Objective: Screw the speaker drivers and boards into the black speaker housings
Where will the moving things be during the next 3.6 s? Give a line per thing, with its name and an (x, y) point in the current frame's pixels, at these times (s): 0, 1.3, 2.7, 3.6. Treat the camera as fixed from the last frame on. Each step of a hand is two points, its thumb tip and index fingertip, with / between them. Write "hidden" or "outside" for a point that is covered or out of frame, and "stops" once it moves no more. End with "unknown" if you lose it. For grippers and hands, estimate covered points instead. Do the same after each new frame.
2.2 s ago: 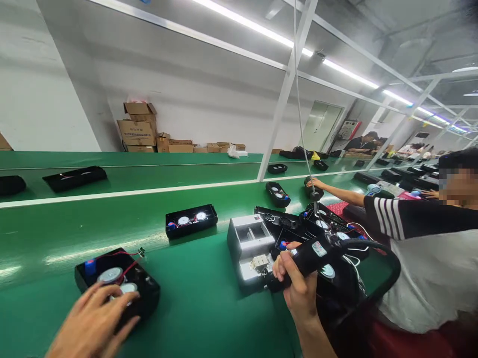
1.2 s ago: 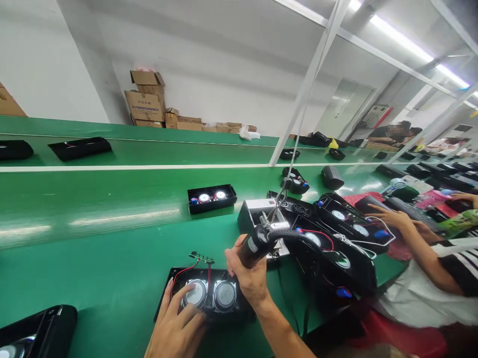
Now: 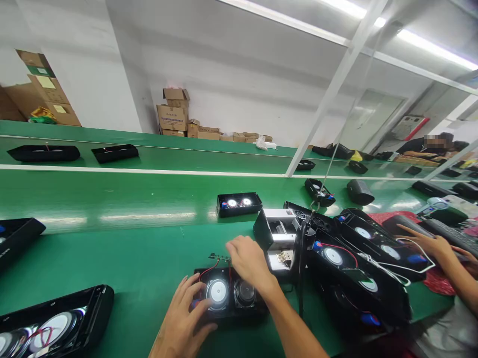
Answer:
black electric screwdriver: (300, 249) (300, 249) (300, 249) (363, 254)
left hand: (205, 315)/(209, 304) (211, 321)/(208, 318) (209, 320)/(198, 309) (209, 304)/(209, 309)
right hand: (227, 250)/(224, 264) (225, 322)/(218, 316) (221, 309)/(209, 304) (317, 246)/(329, 239)

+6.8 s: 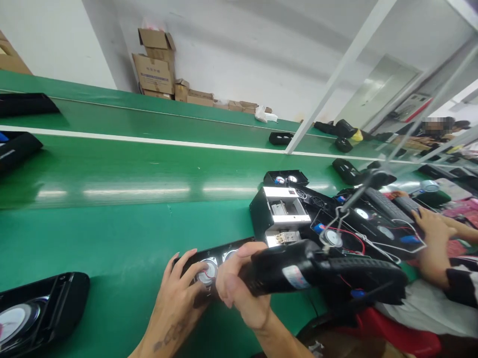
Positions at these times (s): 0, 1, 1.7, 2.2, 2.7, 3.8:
black speaker housing with two drivers: (218, 266) (217, 268) (218, 270) (216, 270) hidden (215, 278)
black electric screwdriver: hidden (343, 226) (261, 271) (244, 272) (237, 277) (320, 268)
left hand: (204, 286)/(209, 286) (201, 285)/(199, 286) (202, 288)/(214, 288) (205, 286)/(216, 274) unknown

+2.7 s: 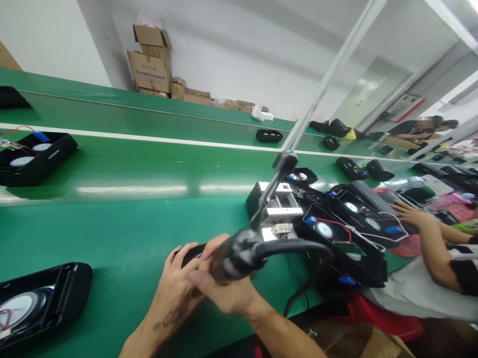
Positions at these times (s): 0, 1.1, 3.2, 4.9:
black speaker housing with two drivers: hidden (217, 265) (213, 258) (185, 148)
black electric screwdriver: (233, 259) (311, 253) (299, 245) (296, 224)
right hand: (199, 278)/(215, 261) (288, 251)/(294, 246) (281, 239)/(290, 230) (245, 200)/(243, 186)

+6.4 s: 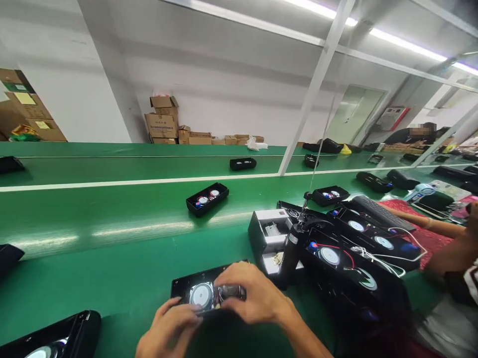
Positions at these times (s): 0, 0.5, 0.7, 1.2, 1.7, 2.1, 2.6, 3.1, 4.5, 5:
black speaker housing with two drivers: (211, 292) (217, 294) (216, 293) (219, 293) (215, 293) (214, 293) (217, 289) (217, 314) (223, 307) (222, 305)
black electric screwdriver: (292, 251) (292, 251) (292, 251) (292, 251) (292, 251) (292, 251) (292, 251) (291, 247) hidden (235, 307)
left hand: (191, 321)/(197, 324) (190, 325)/(202, 309) (192, 321)/(204, 312) (200, 320)/(204, 310) (201, 311)/(201, 286) (202, 312)/(201, 289) (203, 308)/(197, 287) (200, 335)/(209, 337) (205, 337)/(210, 340) (203, 334)/(211, 342)
right hand: (219, 304)/(208, 290) (220, 311)/(219, 322) (220, 315)/(218, 325) (217, 324)/(210, 311) (215, 305)/(206, 297) (214, 310)/(207, 301) (209, 313)/(209, 304) (277, 263)/(286, 253) unknown

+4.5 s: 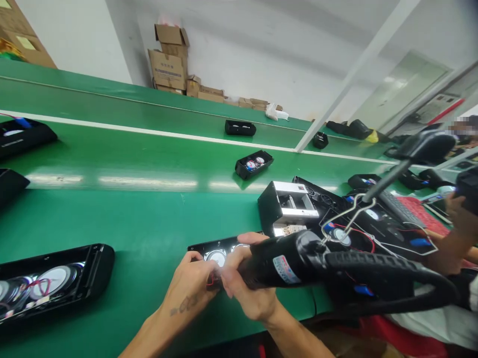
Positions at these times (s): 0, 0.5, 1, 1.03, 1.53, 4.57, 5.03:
black speaker housing with two drivers: (226, 261) (224, 258) (230, 261) (229, 260) (235, 261) (210, 157) (210, 157)
black speaker housing with two drivers: (45, 285) (45, 285) (45, 285) (45, 285) hidden (227, 249) (227, 252)
black electric screwdriver: hidden (254, 267) (338, 269) (376, 265) (355, 228) hidden (313, 223)
left hand: (211, 282)/(216, 285) (210, 279)/(217, 286) (210, 280)/(211, 282) (209, 281)/(210, 280) (240, 280)/(231, 275) (215, 269)/(215, 263) (205, 272)/(213, 260)

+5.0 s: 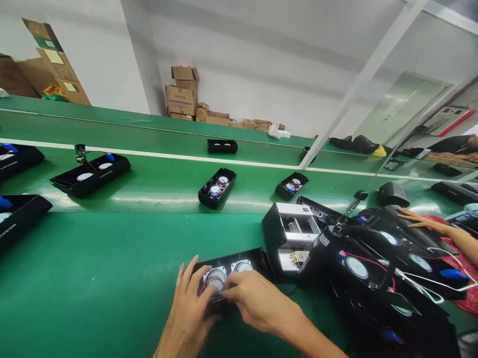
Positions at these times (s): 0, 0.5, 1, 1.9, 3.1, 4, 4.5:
black speaker housing with two drivers: (230, 279) (229, 277) (231, 271) (226, 279) (232, 292) stops
black electric screwdriver: (317, 256) (317, 256) (317, 256) (317, 256) (409, 283) (351, 291) hidden
left hand: (207, 303)/(215, 288) (213, 299)/(218, 290) (229, 293)/(217, 279) (218, 291)/(209, 278) (204, 308)/(207, 309) (211, 306)/(212, 310) (214, 304)/(213, 313)
right hand: (234, 297)/(226, 308) (240, 306)/(231, 313) unknown

